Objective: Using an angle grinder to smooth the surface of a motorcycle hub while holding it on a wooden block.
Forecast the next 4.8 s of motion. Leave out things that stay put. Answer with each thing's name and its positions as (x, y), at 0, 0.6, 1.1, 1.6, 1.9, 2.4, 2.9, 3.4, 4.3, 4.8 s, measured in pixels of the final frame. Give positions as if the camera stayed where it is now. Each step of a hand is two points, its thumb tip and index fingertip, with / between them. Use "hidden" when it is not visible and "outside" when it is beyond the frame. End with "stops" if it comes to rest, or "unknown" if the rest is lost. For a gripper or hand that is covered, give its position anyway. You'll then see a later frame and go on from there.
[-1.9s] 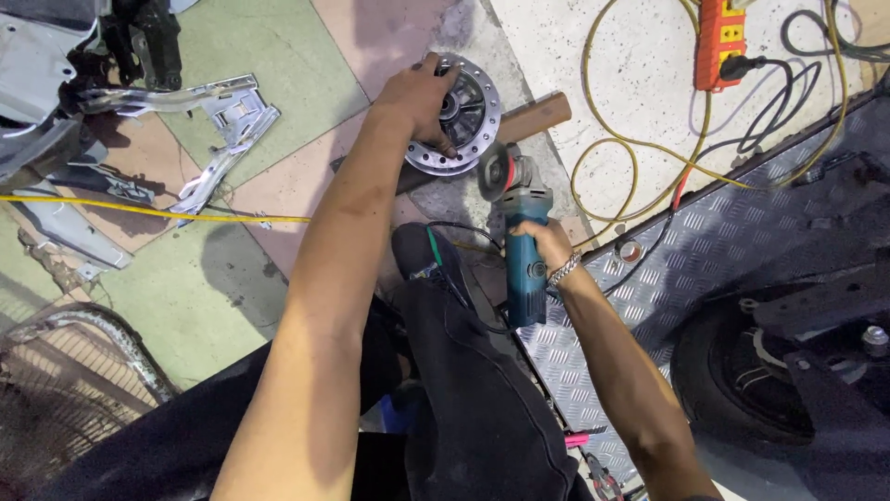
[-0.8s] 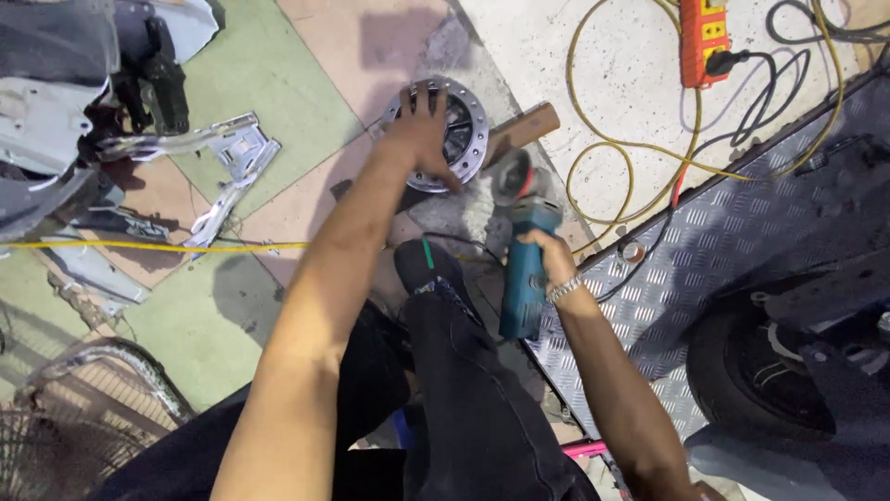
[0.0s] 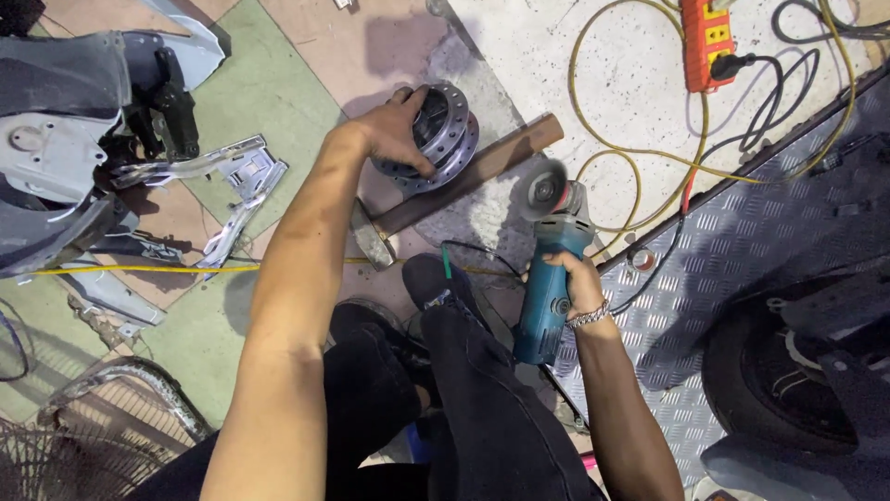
silver motorcycle wheel hub: (428, 136) (429, 128) (415, 139) (418, 149) (421, 151) (423, 147) (426, 145) (417, 143) (417, 166) (408, 160)
teal angle grinder: (553, 262) (550, 261) (570, 241) (557, 191) (536, 178) (529, 191) (534, 155) (515, 219) (539, 220) (503, 236)
left hand: (422, 177)/(423, 86) (422, 168)/(416, 81) (426, 177)/(390, 87) (434, 183)/(384, 124) (429, 184)/(386, 125) (426, 184)/(386, 125) (424, 187)/(383, 122) (421, 186)/(379, 123) (400, 185)/(393, 127) (409, 138)/(410, 125)
right hand: (552, 260)/(544, 256) (548, 259)/(541, 256) (558, 259)/(567, 219) (535, 216)/(566, 168) (516, 215)/(553, 166) (515, 231)/(547, 179) (526, 202)/(561, 144) (503, 252)/(535, 202) (524, 259)/(560, 218) (505, 276)/(525, 222)

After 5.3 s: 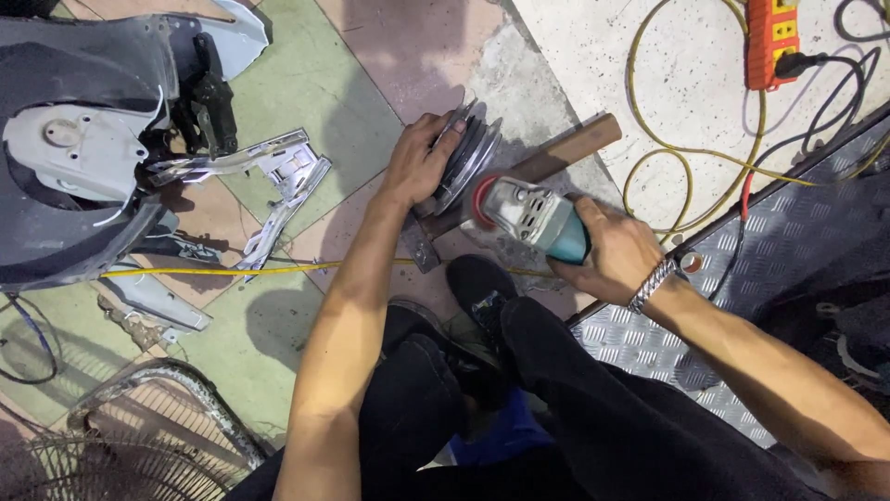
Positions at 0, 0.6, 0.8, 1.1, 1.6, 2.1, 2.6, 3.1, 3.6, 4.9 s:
silver motorcycle wheel hub: (459, 159) (456, 163) (437, 152) (399, 144) (411, 141) (467, 136) (459, 140) (478, 154) (474, 159) (479, 152)
teal angle grinder: (547, 225) (564, 200) (573, 201) (575, 219) (578, 220) (622, 238) (612, 260) (603, 242) (597, 235) (569, 223)
left hand: (447, 129)/(455, 122) (450, 135)/(454, 127) (411, 119)/(423, 119) (332, 116)/(344, 112) (345, 129)/(362, 117) (459, 204)/(462, 199) (437, 143)/(401, 120) (438, 139)/(432, 128) (442, 143)/(430, 141) (458, 185)/(459, 150)
right hand: (556, 264)/(573, 202) (566, 242)/(588, 189) (570, 250)/(597, 201) (563, 266)/(593, 218) (574, 264)/(602, 212) (597, 272)/(635, 243) (597, 299)/(624, 260) (590, 274)/(618, 234) (578, 262)/(608, 227) (554, 254)/(587, 217)

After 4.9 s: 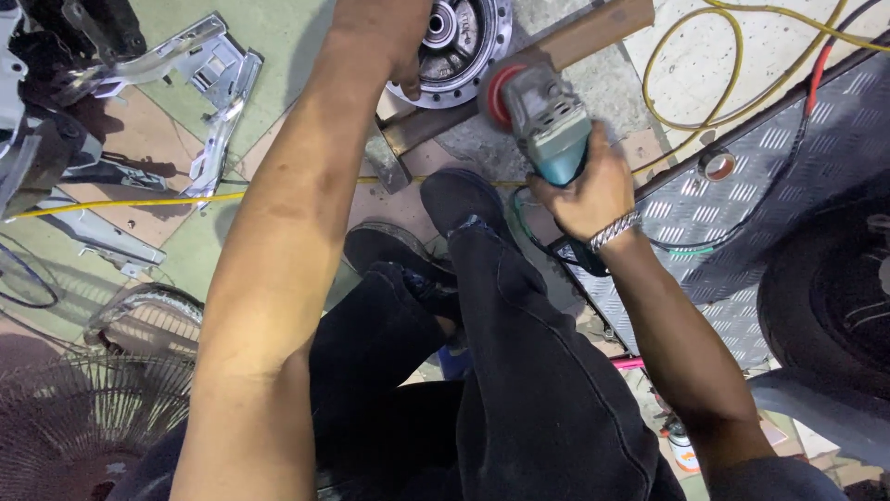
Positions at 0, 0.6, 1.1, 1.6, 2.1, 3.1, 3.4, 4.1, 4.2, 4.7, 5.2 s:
silver motorcycle wheel hub: (445, 39) hidden hidden (441, 43) (439, 38) (434, 36) (433, 33) (432, 34) (432, 35) (428, 37) (420, 33)
teal angle grinder: (555, 136) (558, 121) (580, 78) (584, 78) (553, 127) (590, 100) (567, 112) (554, 79) (555, 63) (583, 27) (565, 99)
right hand: (532, 179)/(582, 127) (536, 168)/(583, 113) (565, 125)/(601, 64) (573, 126)/(608, 57) (546, 171)/(582, 118) (572, 151)/(609, 86) (554, 169)/(587, 110) (547, 133)/(583, 60) (543, 124)/(578, 44) (567, 81)/(610, 3) (550, 159)/(579, 90)

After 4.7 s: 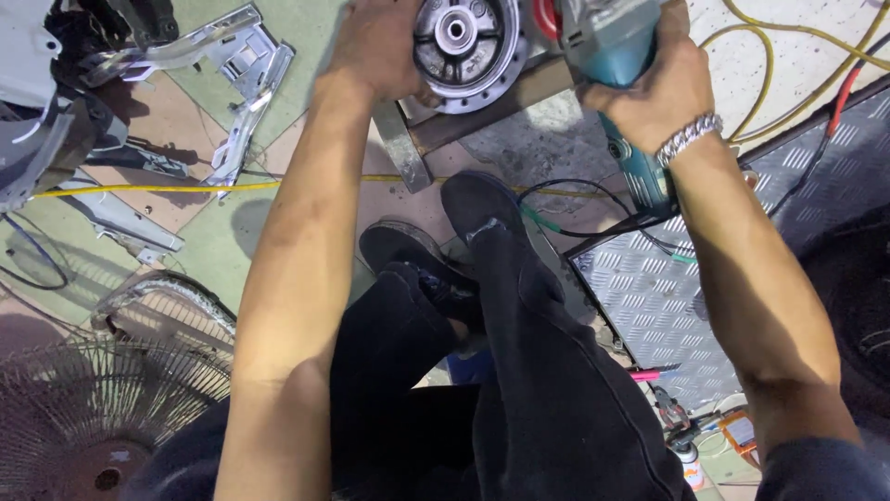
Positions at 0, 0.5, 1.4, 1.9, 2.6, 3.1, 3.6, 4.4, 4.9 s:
silver motorcycle wheel hub: (458, 43) (450, 39) (450, 42) (441, 42) (442, 43) (438, 41) (442, 39) (442, 32) (440, 28)
teal angle grinder: (615, 42) (594, 112) (593, 48) (590, 113) (571, 72) (582, 92) (567, 51) (575, 51) (582, 104)
left hand: (434, 104)/outside (442, 102)/outside (430, 107)/outside (428, 111)/outside (421, 111)/outside (458, 113)/outside (428, 109)/outside (432, 101)/outside (422, 91)/outside
right hand: (595, 94)/(644, 20) (574, 170)/(608, 103) (570, 100)/(615, 23) (572, 176)/(605, 107) (559, 126)/(594, 54) (567, 146)/(610, 65) (553, 107)/(599, 28) (560, 111)/(604, 31) (574, 157)/(603, 96)

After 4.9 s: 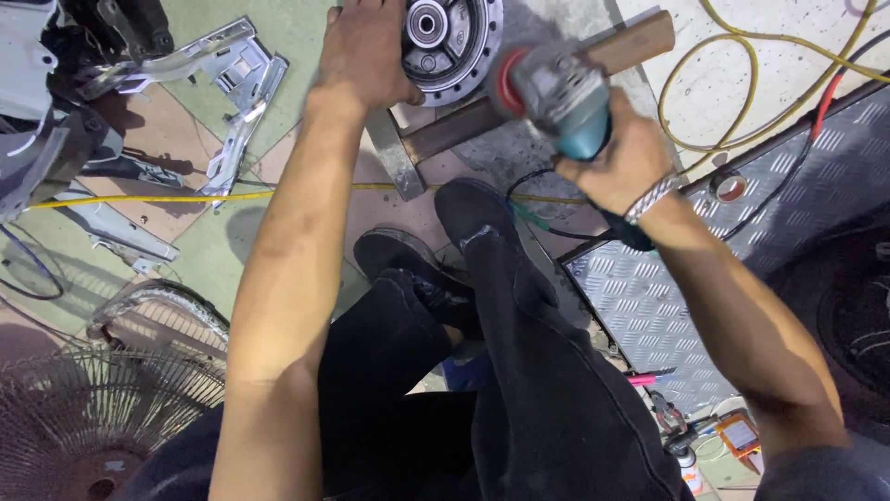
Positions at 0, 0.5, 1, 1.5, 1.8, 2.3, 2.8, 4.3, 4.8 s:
teal angle grinder: (573, 109) (574, 90) (568, 96) (572, 96) (569, 96) (573, 71) (576, 58) (577, 81) (586, 87)
left hand: (417, 98)/outside (413, 97)/(406, 10) (411, 96)/(407, 4) (415, 97)/(416, 1) (410, 96)/outside (409, 98)/outside (408, 99)/outside (409, 98)/outside (413, 97)/outside
right hand: (567, 161)/(594, 101) (559, 136)/(596, 70) (555, 146)/(589, 76) (553, 141)/(589, 72) (557, 139)/(597, 76) (556, 115)/(601, 60) (557, 104)/(613, 29) (551, 131)/(596, 62) (562, 129)/(602, 74)

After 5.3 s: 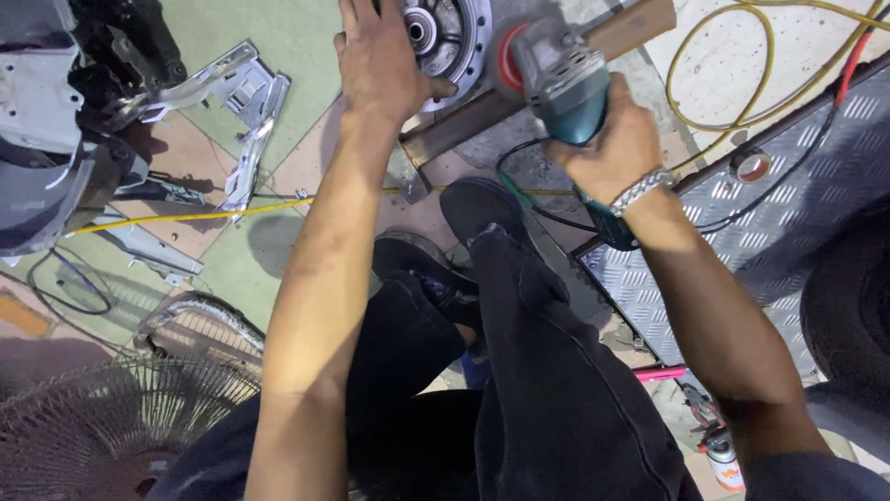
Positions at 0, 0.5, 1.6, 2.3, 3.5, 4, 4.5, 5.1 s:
teal angle grinder: (570, 96) (541, 96) (551, 98) (557, 48) (549, 27) (534, 82) (528, 20) (565, 104)
left hand: (450, 85)/outside (437, 88)/(395, 2) (434, 91)/outside (431, 95)/outside (427, 93)/outside (429, 91)/outside (428, 92)/outside (436, 92)/outside
right hand: (559, 145)/(590, 84) (529, 144)/(572, 65) (538, 146)/(573, 90) (537, 91)/(591, 26) (529, 51)/(564, 6) (534, 130)/(559, 60) (512, 73)/outside (553, 151)/(586, 89)

